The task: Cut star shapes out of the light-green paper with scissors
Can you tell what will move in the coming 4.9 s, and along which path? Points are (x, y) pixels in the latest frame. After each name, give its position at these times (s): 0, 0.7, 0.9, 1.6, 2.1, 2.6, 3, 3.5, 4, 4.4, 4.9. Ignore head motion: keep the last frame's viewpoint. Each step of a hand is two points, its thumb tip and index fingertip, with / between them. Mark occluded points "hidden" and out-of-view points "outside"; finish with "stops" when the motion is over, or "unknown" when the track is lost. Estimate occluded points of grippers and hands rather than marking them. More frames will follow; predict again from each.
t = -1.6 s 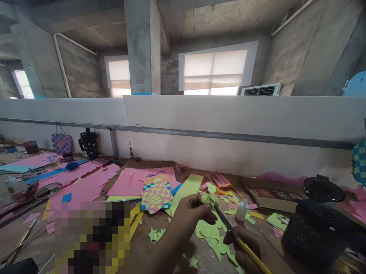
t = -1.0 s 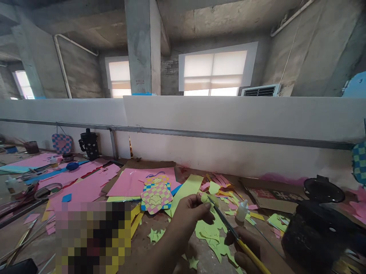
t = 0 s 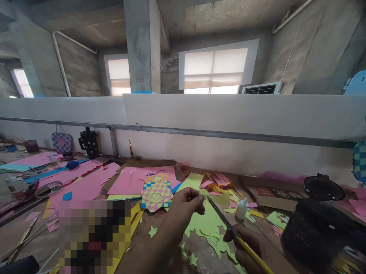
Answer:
left hand: (206, 196)/(201, 199) (203, 197)/(200, 199) (204, 202)/(202, 203) (206, 205)/(202, 205) (209, 204)/(203, 207) (207, 204)/(203, 206) (207, 203)/(202, 206) (206, 202)/(202, 207) (207, 202)/(203, 207) stops
right hand: (227, 253)/(227, 249) (231, 251)/(226, 250) (231, 251)/(228, 251) (232, 253)/(227, 253) (231, 256)/(228, 252) (231, 256)/(227, 252) (231, 258)/(226, 252) (228, 257)/(228, 256) (230, 254)/(231, 257) (231, 258)/(229, 255) (230, 259)/(227, 253)

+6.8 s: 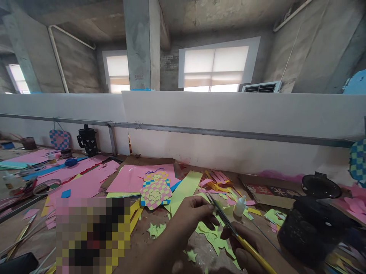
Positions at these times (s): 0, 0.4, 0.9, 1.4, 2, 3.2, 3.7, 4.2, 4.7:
yellow and red handled scissors: (236, 234) (236, 234) (235, 233) (236, 234) (250, 223) (240, 231) (234, 235) stops
small light-green paper piece: (211, 205) (213, 206) (212, 205) (212, 205) (222, 215) (218, 208) (216, 207) (217, 209) (218, 209)
left hand: (218, 206)/(214, 212) (218, 206)/(217, 214) (218, 205)/(215, 213) (218, 206)/(216, 214) (227, 219)/(222, 223) (220, 205)/(215, 208) (217, 206)/(212, 209) (220, 208)/(214, 211) (219, 207)/(215, 212)
right hand: (230, 250)/(223, 243) (232, 250)/(220, 240) (231, 248)/(219, 233) (230, 249)/(222, 241) (231, 233)/(230, 213) (231, 243)/(224, 230) (224, 247)/(220, 239) (226, 247)/(221, 241) (225, 245)/(221, 242)

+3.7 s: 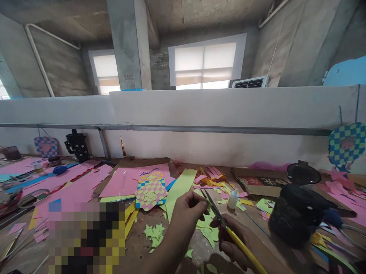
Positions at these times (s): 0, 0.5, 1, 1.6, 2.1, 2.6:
yellow and red handled scissors: (226, 228) (226, 228) (226, 227) (226, 227) (233, 220) (246, 218)
small light-green paper piece: (208, 203) (209, 205) (210, 205) (209, 205) (213, 206) (224, 220)
left hand: (208, 202)/(205, 205) (211, 204)/(206, 208) (210, 203)/(207, 208) (211, 204)/(206, 208) (213, 205)/(210, 209) (224, 218)/(223, 225)
right hand: (216, 242)/(213, 234) (218, 242)/(214, 236) (216, 239)/(214, 236) (218, 237)/(217, 238) (220, 230)/(218, 219) (228, 222)/(228, 207)

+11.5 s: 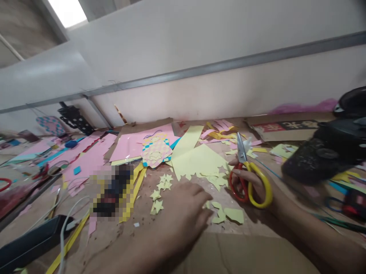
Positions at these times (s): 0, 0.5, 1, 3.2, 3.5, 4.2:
yellow and red handled scissors: hidden (247, 172) (245, 175) (249, 167) (242, 171) (238, 174)
light-green paper scrap: (217, 212) (222, 195) (193, 185) hidden hidden hidden
left hand: (208, 209)/(211, 204) (222, 190)/(223, 194) (197, 171)/(198, 172) (222, 176)/(219, 180) (228, 186)/(225, 187) (213, 170)/(209, 169)

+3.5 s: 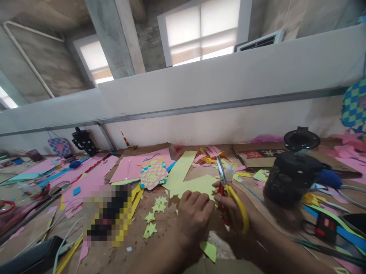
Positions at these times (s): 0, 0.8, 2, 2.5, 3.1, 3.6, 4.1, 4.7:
yellow and red handled scissors: (228, 193) (221, 195) (220, 203) (220, 205) (221, 206) (223, 204) (222, 196) (221, 205)
large light-green paper sheet with jagged edge: (198, 184) (195, 185) hidden (197, 185) (199, 186) (200, 179) (198, 179) (202, 191)
left hand: (214, 207)/(212, 208) (201, 191)/(200, 191) unknown
right hand: (214, 187)/(211, 185) (208, 203)/(210, 195) (211, 212)/(215, 213) (211, 215)/(206, 212) (212, 218)/(209, 213) (213, 214)/(215, 212) (210, 200)/(213, 209) (214, 214)/(208, 214)

